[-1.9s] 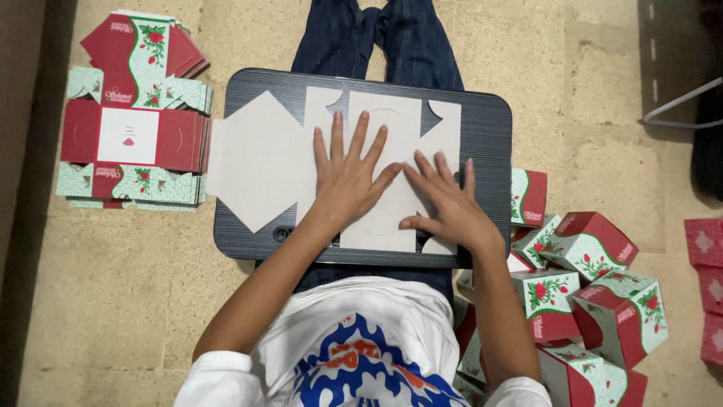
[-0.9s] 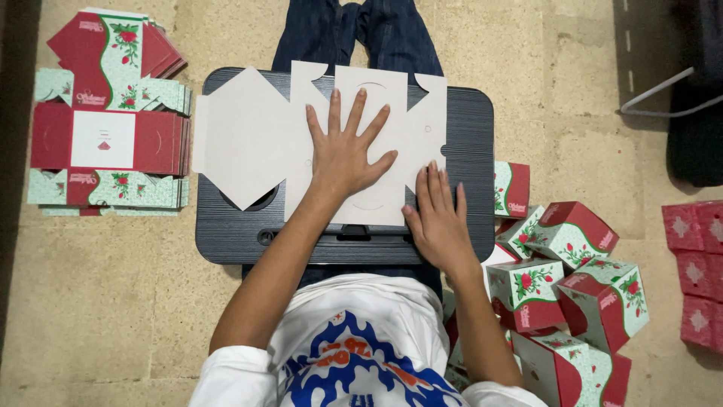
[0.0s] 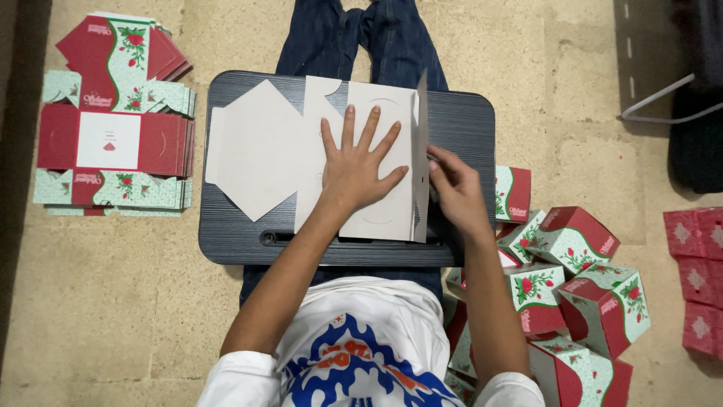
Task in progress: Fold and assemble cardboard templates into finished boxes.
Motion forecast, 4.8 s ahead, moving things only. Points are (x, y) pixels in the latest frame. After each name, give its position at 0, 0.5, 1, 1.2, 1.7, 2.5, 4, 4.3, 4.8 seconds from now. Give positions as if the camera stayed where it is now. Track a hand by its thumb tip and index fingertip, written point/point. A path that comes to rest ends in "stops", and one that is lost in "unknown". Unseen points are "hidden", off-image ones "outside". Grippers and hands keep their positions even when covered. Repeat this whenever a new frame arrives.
left hand: (403, 166)/(397, 125) (409, 128)/(411, 107) (417, 121)/(419, 101) (415, 119)/(416, 97) (414, 119)/(416, 96) (413, 120)/(415, 96) (413, 120)/(415, 96) (412, 120)/(414, 97) (428, 122)/(423, 101)
right hand: (429, 166)/(425, 148) (398, 168)/(403, 140) (423, 118)/(432, 111) (424, 115)/(436, 114) (426, 112)/(441, 114) (422, 128)/(441, 126) (423, 178)/(442, 177) (424, 184)/(439, 184) (383, 219)/(415, 174)

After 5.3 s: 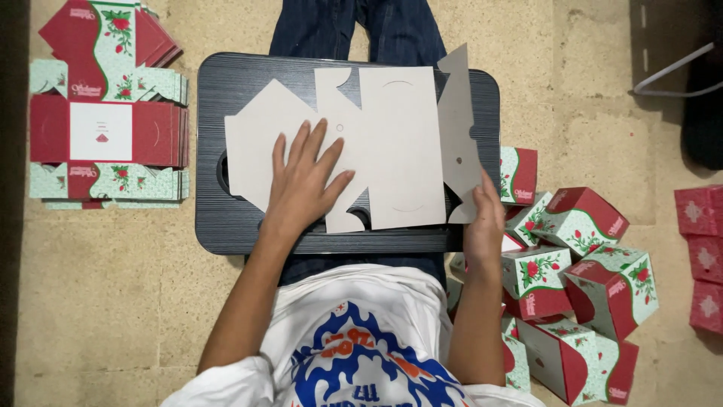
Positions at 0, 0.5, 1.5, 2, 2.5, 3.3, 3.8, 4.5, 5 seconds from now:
flat floral cardboard box template: (364, 148) (386, 148) (337, 138) (332, 140) (333, 139) (338, 144) stops
left hand: (355, 172)/(344, 142) (375, 190)/(363, 153) (290, 137)/(284, 114) (384, 106)/(390, 83) stops
right hand: (480, 193)/(479, 164) (496, 164)/(472, 146) (371, 153)/(373, 124) (402, 120)/(397, 111) (398, 100)/(412, 98) (400, 97)/(412, 91) (399, 94)/(411, 88) (397, 101)/(409, 92) (401, 112)/(409, 102)

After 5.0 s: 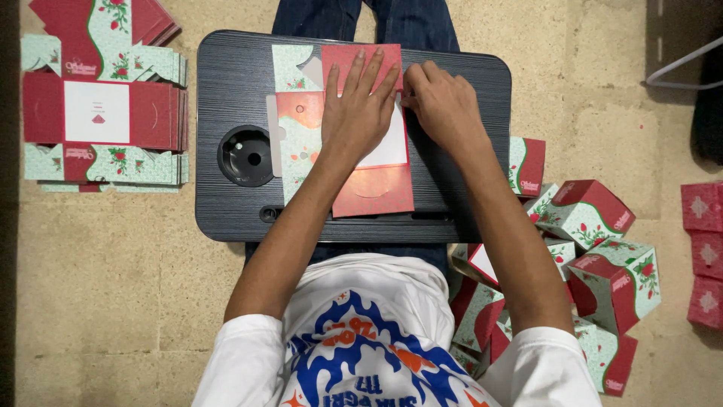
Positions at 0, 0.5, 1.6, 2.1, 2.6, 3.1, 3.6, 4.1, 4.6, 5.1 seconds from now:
flat floral cardboard box template: (341, 130) (340, 130) (338, 131) (335, 131) (344, 140) (348, 146) (407, 141) (443, 133) (328, 125) (319, 127)
left hand: (393, 92)/(397, 64) (391, 91)/(396, 63) (390, 91)/(395, 63) (391, 93)/(391, 64) (307, 119)/(297, 99) (314, 178)/(282, 145) (329, 180)/(291, 136) (356, 163)/(352, 139) (364, 183)/(360, 152) (395, 148)/(397, 126)
right hand: (407, 98)/(416, 88) (407, 108)/(416, 101) (411, 148)/(415, 153) (406, 196)/(412, 170) (377, 223)/(391, 187) (367, 231)/(382, 187) (483, 219)/(476, 192) (472, 192)/(477, 180) (395, 183)/(394, 145) (374, 190)/(366, 165)

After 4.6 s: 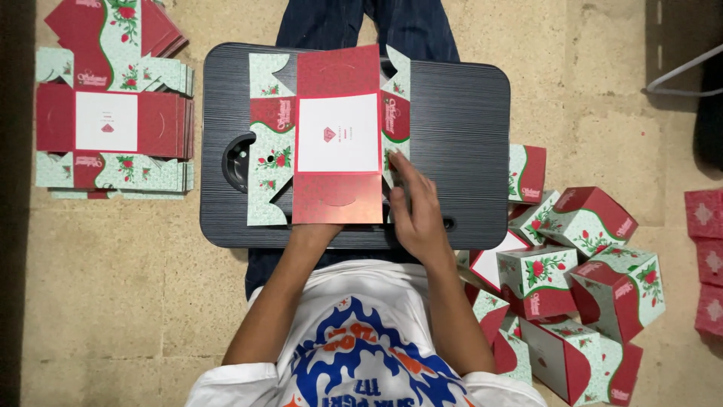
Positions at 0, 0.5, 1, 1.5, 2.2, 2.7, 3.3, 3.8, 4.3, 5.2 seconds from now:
left hand: (368, 192)/(365, 161) (399, 158)/(401, 137) (396, 106)/(396, 78) stops
right hand: (399, 192)/(398, 156) (378, 199)/(371, 175) (416, 104)/(418, 96) (412, 90)/(422, 83) (411, 92)/(420, 77) (411, 101)/(422, 95) (407, 121)/(422, 118) (412, 139)/(422, 136) (414, 147)/(423, 149) (410, 182)/(416, 169)

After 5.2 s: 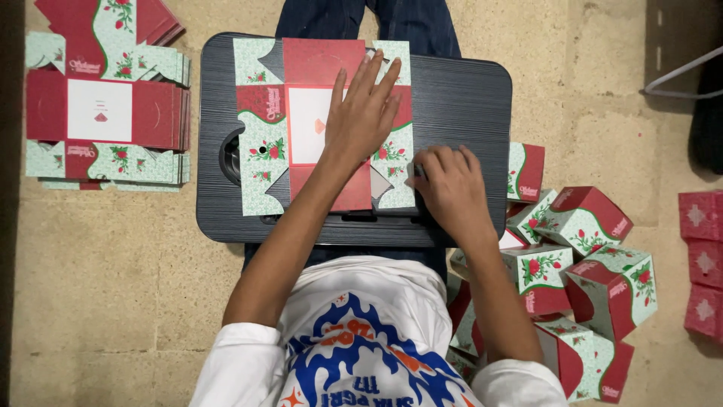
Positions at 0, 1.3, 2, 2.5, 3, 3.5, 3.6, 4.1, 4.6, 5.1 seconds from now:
flat floral cardboard box template: (325, 125) (296, 131) (308, 117) stops
left hand: (399, 95)/(398, 64) (116, 181)/(241, 100) (377, 203)/(376, 171) (386, 177)/(378, 170) (397, 169)/(382, 161) (396, 158)/(390, 144) (391, 153)/(389, 142) (398, 156)/(388, 141) (399, 159)/(388, 141) (413, 157)/(386, 148)
right hand: (412, 177)/(419, 164) (317, 234)/(329, 186) (438, 206)/(453, 181) (431, 187)/(428, 178) (423, 171)/(451, 133) (405, 193)/(411, 167) (398, 198)/(401, 171) (422, 183)/(408, 172) (448, 183)/(432, 170) (468, 115)/(469, 98)

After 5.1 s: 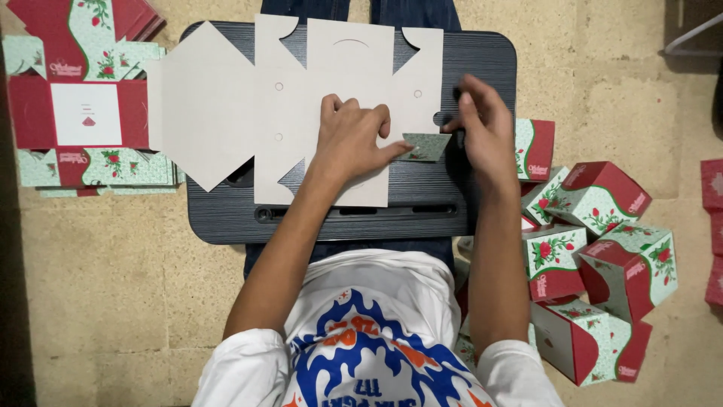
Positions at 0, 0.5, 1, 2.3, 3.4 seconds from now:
flat floral cardboard box template: (303, 112) (303, 113) (302, 111) (302, 109) (318, 126)
left hand: (410, 147)/(381, 138) (403, 127)/(395, 82) (407, 120)/(396, 77) (407, 121)/(394, 70) (354, 218)/(351, 176)
right hand: (466, 98)/(468, 78) (457, 94)/(430, 89) (415, 101)/(397, 76) (453, 106)/(437, 81) (436, 121)/(437, 90)

